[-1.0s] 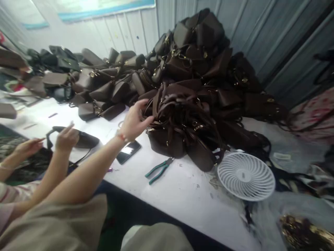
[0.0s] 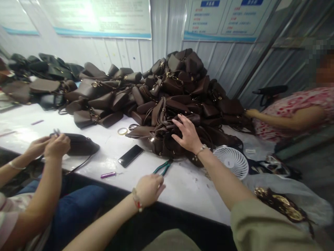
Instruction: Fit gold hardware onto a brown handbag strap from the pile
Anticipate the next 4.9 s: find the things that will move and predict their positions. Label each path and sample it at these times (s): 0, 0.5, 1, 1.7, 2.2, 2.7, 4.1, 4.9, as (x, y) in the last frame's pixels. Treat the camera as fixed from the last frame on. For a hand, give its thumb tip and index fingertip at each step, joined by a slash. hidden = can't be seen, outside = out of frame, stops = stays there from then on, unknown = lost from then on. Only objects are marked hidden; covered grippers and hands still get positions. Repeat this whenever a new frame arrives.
dark tie strip: hidden (167, 121) (168, 124) (168, 130) (166, 128) (167, 129) (169, 131) (169, 132)
left hand: (164, 160)/(162, 157) (167, 124)/(166, 120) (165, 127)/(165, 128) (164, 138)/(166, 133) (163, 130)/(162, 135) (168, 135)/(167, 131) (167, 133)/(168, 134) (165, 135)/(169, 132)
right hand: (174, 136)/(173, 123) (171, 117)/(172, 117) (174, 120)/(172, 120) (172, 122)/(171, 123) (173, 122)/(172, 124) (170, 130)/(168, 125) (173, 133)/(172, 131) (175, 127)/(173, 125)

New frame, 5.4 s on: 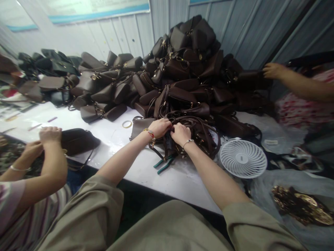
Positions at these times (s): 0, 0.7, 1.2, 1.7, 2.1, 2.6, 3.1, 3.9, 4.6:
small brown handbag: hidden hidden hidden (173, 155) (165, 143) (164, 147) (182, 163) (185, 170) (184, 174)
dark tie strip: (170, 132) (164, 129) (169, 130) outside hidden hidden hidden hidden hidden
left hand: (169, 128)/(171, 128) (169, 132)/(167, 124) (172, 136)/(173, 132) (160, 154)/(170, 151) (174, 112)/(178, 111) (154, 141)/(152, 132) (190, 183)/(187, 174) (185, 181)/(187, 174) (192, 186)/(193, 182)
right hand: (172, 131)/(172, 131) (255, 73)/(266, 74) (172, 128)/(173, 132) (308, 113)/(303, 121) (274, 132)/(278, 123) (181, 141)/(185, 131) (176, 178)/(183, 153) (197, 167)/(191, 159) (300, 205)/(297, 199)

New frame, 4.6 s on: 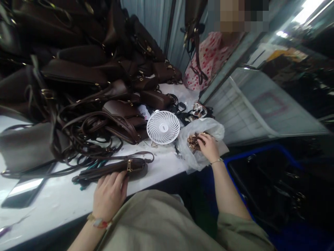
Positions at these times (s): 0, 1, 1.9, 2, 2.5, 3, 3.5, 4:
small brown handbag: (114, 172) (103, 167) (108, 164) (108, 164) (115, 164) (121, 163) stops
gold hardware charm: hidden (207, 135) (125, 185) (127, 178) (124, 167) (139, 170) stops
left hand: (127, 178)/(127, 174) (119, 171)/(116, 166) (121, 172)/(118, 170) (122, 173)/(119, 169) (134, 178)/(130, 166) (135, 178)/(131, 164) (135, 179)/(131, 165) (114, 189)/(114, 175)
right hand: (199, 140)/(198, 136) (207, 133)/(208, 133) (123, 174)/(120, 177) (125, 171)/(122, 169) (128, 159)/(122, 159) (136, 165)/(136, 164) (135, 164)/(130, 164) (135, 167)/(133, 169)

